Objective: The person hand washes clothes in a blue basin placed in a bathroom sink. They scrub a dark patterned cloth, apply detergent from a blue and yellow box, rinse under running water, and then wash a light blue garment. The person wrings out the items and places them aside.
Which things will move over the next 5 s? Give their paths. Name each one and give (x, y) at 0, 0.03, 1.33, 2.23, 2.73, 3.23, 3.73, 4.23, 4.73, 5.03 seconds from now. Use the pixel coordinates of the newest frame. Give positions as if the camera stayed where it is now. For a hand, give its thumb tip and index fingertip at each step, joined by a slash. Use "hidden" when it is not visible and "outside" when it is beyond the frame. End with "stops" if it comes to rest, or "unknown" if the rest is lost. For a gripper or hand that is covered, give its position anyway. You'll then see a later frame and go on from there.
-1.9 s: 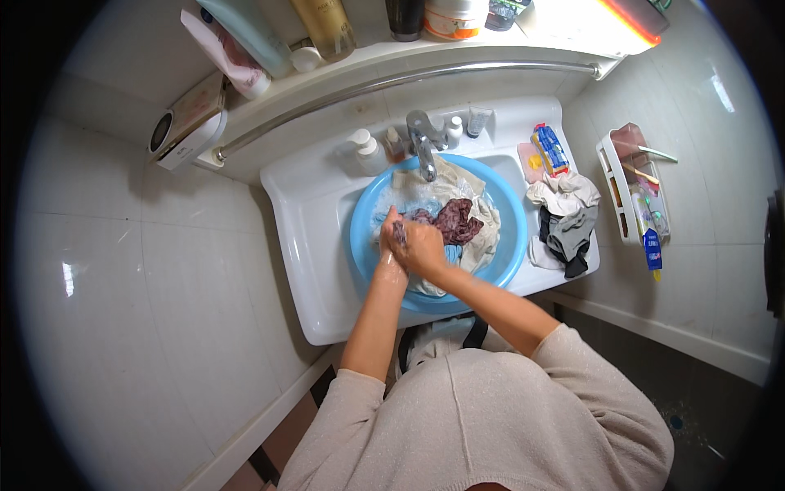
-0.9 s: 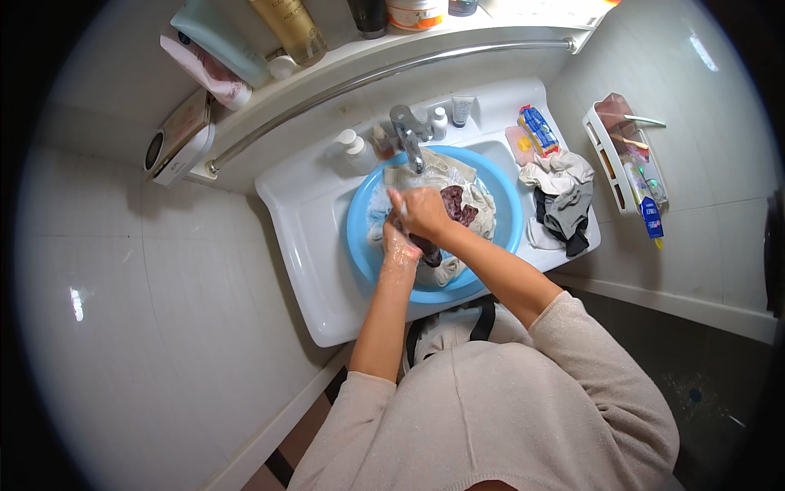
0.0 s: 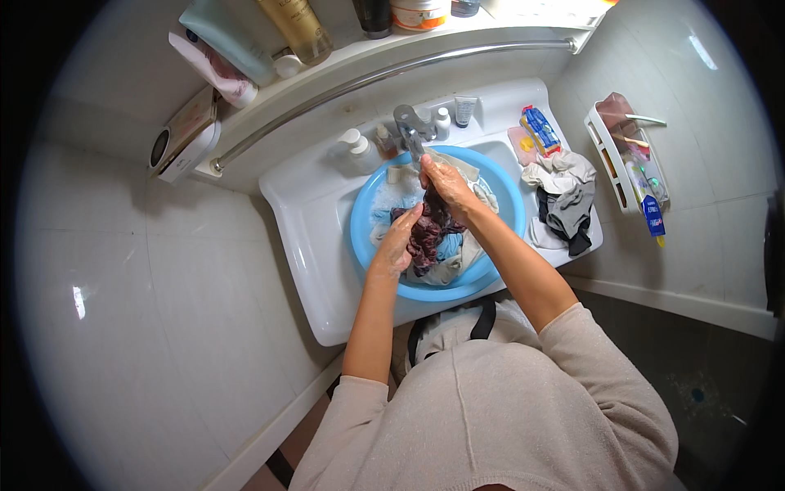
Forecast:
dark maroon patterned cloth: (430, 231) (431, 231) (428, 229) (430, 230) (447, 220) (426, 222) (439, 218) (443, 225) (423, 220) (415, 185)
left hand: (425, 211)/(434, 209) (427, 210)/(436, 210) (375, 247)/(386, 238) (401, 194)/(417, 190) (385, 203)/(403, 200) (400, 199)/(405, 187) (367, 197)/(383, 209) (373, 211)/(391, 223) (396, 188)/(401, 167) (445, 197)/(391, 160)
right hand: (423, 158)/(423, 182) (423, 159)/(422, 182) (484, 226)/(463, 199) (403, 180)/(415, 191) (383, 211)/(395, 210) (425, 188)/(414, 194) (390, 243)/(396, 229) (384, 227)/(390, 223) (398, 192)/(398, 152) (387, 167)/(389, 145)

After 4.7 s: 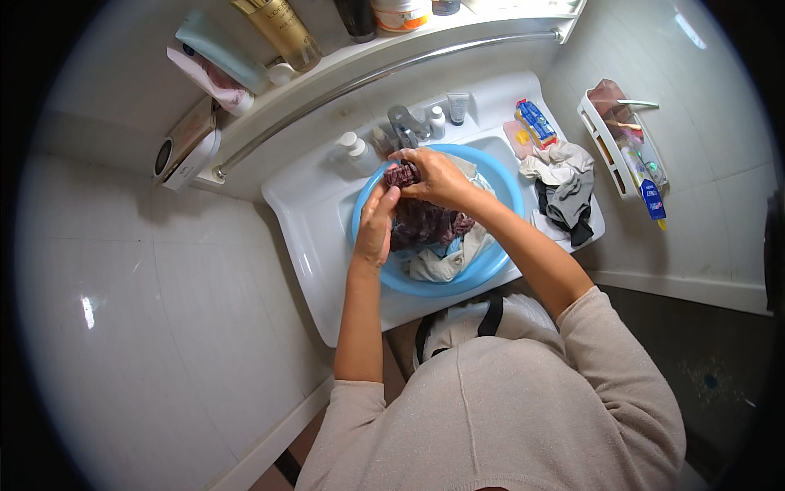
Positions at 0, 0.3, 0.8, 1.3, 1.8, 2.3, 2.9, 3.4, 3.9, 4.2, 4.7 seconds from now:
dark maroon patterned cloth: (421, 216) (410, 182) (429, 169) (417, 200) (435, 205) (405, 205) (411, 210) (402, 211) (394, 207) (389, 204) (407, 209)
left hand: (391, 185)/(396, 166) (441, 192)/(386, 159) (394, 205)/(382, 188) (420, 226)/(411, 195) (431, 231)/(422, 223) (385, 195)/(419, 185) (399, 195)/(409, 190) (410, 207)/(409, 205) (392, 196)/(411, 198) (399, 195)/(413, 191) (409, 204)/(407, 204)
right hand: (394, 190)/(392, 151) (380, 165)/(382, 144) (454, 127)/(456, 116) (430, 217)/(422, 192) (438, 210)/(443, 201) (417, 236)/(405, 222) (414, 186)/(420, 190) (436, 205)/(437, 199) (399, 246)/(400, 235) (397, 207)/(410, 206) (439, 209)/(437, 203)

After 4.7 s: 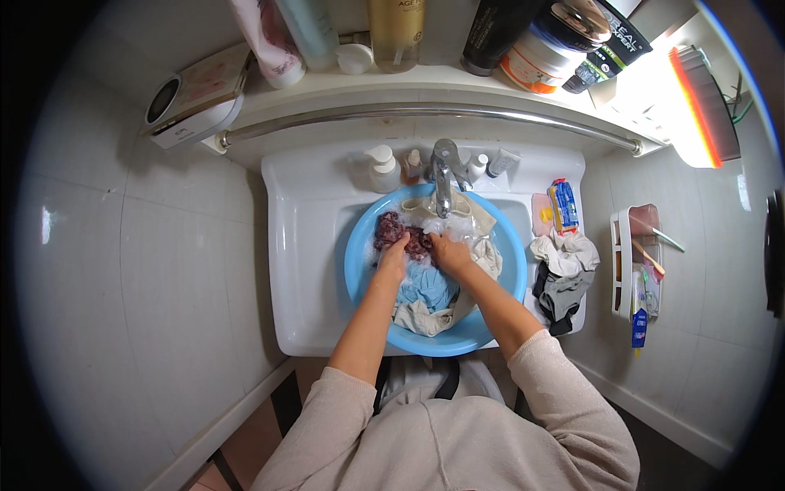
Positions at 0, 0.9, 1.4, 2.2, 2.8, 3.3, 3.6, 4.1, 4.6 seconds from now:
dark maroon patterned cloth: (404, 236) (395, 233) (400, 237) (399, 240) (395, 236) (410, 255) (402, 240) (422, 249) (403, 264)
left hand: (408, 232)/(405, 230) (395, 227)/(414, 234) (410, 235)/(412, 237) (404, 227)/(416, 234) (402, 234)/(408, 233) (403, 221)/(421, 237) (415, 227)/(425, 249) (466, 303)/(457, 271) (388, 235)/(395, 237)
right hand: (436, 249)/(436, 241) (394, 246)/(408, 253) (438, 247)/(434, 238) (394, 271)/(405, 272) (426, 254)/(424, 244) (391, 294)/(400, 285) (405, 272)/(416, 276) (430, 265)/(436, 243) (411, 268)/(411, 263)

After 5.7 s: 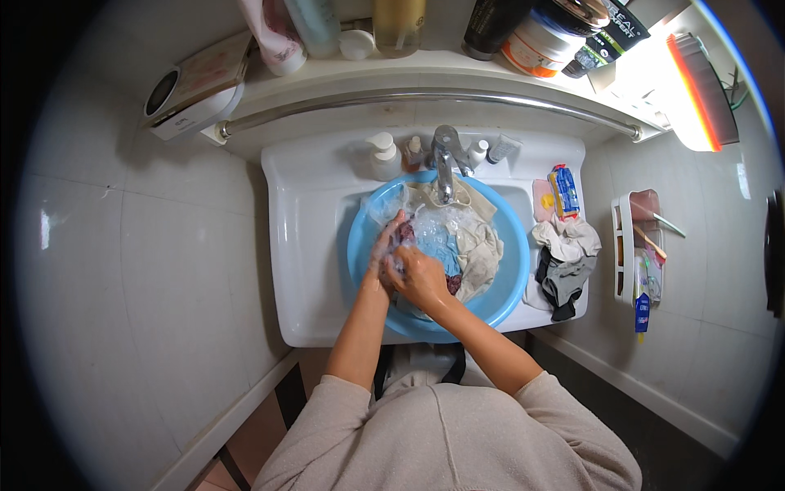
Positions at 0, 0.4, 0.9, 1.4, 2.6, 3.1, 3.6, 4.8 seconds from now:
dark maroon patterned cloth: (402, 242) (424, 258) (428, 258) (407, 242) (398, 236) (417, 263) (428, 254) (432, 248)
left hand: (400, 211)/(407, 220) (408, 220)/(415, 227) (416, 224)/(402, 215) (402, 206)/(422, 215) (388, 206)/(405, 217) (400, 223)/(412, 231) (404, 250)/(397, 236) (388, 259)/(385, 236)
right hand: (388, 265)/(400, 262) (430, 217)/(431, 225) (433, 229)/(432, 215) (386, 266)/(400, 267) (385, 267)/(389, 262) (415, 225)/(424, 235) (444, 239)/(442, 227) (469, 253)/(459, 232)

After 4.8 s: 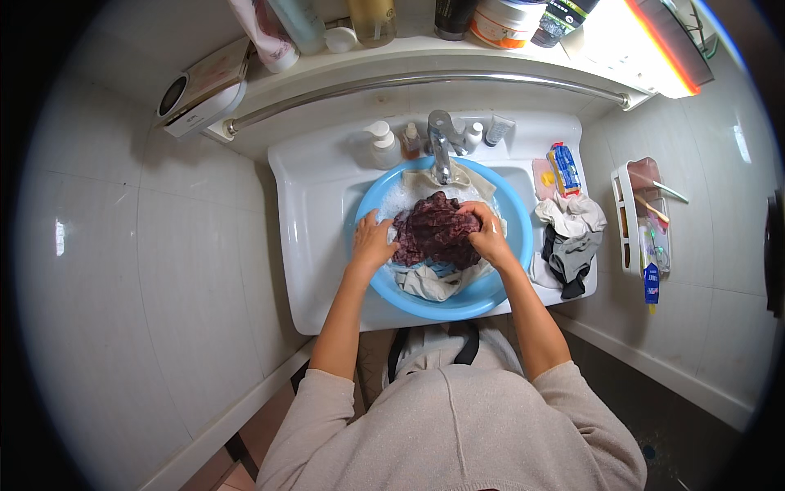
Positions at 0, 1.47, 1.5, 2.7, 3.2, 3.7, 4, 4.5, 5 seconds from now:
dark maroon patterned cloth: (435, 231) (433, 226) (433, 227) (425, 236) (435, 235) (431, 220) (425, 215) (430, 217) (442, 225)
left hand: (394, 244)/(389, 223) (437, 244)/(423, 213) (436, 242)/(422, 215) (384, 217)/(426, 209) (391, 206)/(433, 205) (407, 191)/(418, 195) (414, 179)/(410, 178) (413, 174)/(425, 184) (446, 228)/(447, 212)
right hand: (471, 233)/(460, 213) (451, 223)/(447, 209) (450, 223)/(448, 212) (445, 266)/(444, 248) (469, 246)/(466, 226) (453, 240)/(458, 211) (435, 243)/(444, 238) (429, 252)/(435, 247) (469, 197)/(467, 190)

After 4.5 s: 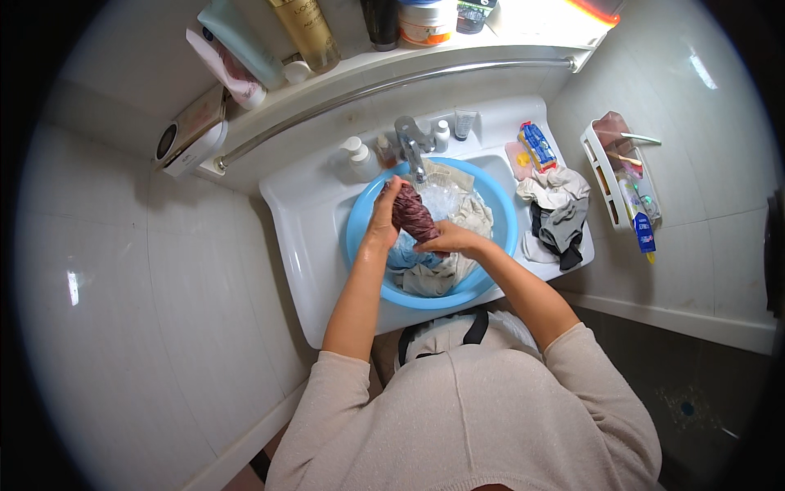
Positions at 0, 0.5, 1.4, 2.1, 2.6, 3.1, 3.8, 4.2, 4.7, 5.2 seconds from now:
dark maroon patterned cloth: (415, 215) (426, 221) (427, 220) (426, 223) (420, 222) (428, 220) (469, 273) (462, 267) (451, 236) (340, 240)
left hand: (390, 178)/(404, 185) (429, 221)/(430, 208) (417, 223)/(419, 202) (391, 200)/(439, 215) (401, 201)/(410, 201) (442, 220)/(431, 207) (459, 278)/(464, 268) (473, 281)/(472, 274) (457, 253)/(462, 235) (319, 238)/(324, 232)
right hand: (420, 248)/(425, 244) (447, 190)/(443, 183) (431, 236)/(437, 231) (410, 259)/(414, 248) (443, 196)/(443, 204) (432, 200)/(427, 202) (405, 240)/(406, 238) (412, 249)/(410, 251) (412, 200)/(418, 209) (352, 212)/(353, 220)

